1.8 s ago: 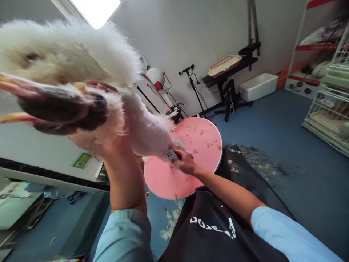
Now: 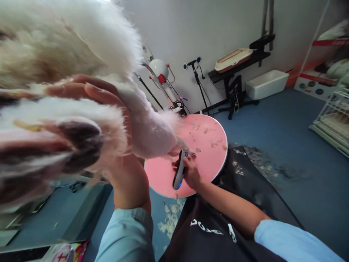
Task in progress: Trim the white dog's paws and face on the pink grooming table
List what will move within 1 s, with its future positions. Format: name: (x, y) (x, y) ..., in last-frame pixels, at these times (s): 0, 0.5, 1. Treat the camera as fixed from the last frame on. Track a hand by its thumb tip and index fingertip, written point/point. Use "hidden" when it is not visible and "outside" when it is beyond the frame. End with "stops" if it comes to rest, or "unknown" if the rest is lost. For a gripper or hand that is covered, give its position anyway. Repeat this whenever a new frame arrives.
white dog: (120, 98) (111, 112) hidden
electric hair clipper: (179, 170) (187, 145) (177, 155)
left hand: (89, 98)/(79, 81) (96, 95)/(77, 84) unknown
right hand: (184, 155)/(182, 157) (174, 153)/(170, 152) (176, 161)/(170, 152)

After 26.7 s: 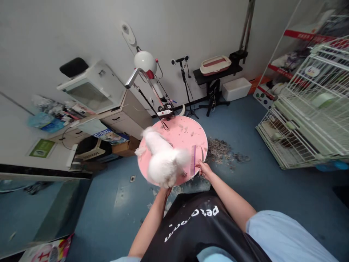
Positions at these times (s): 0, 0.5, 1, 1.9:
curved grooming scissors: (202, 160) (204, 152) (207, 174) (194, 162)
right hand: (196, 158)/(194, 164) (195, 154)/(200, 157) (200, 173)/(201, 181) (195, 173)/(191, 163)

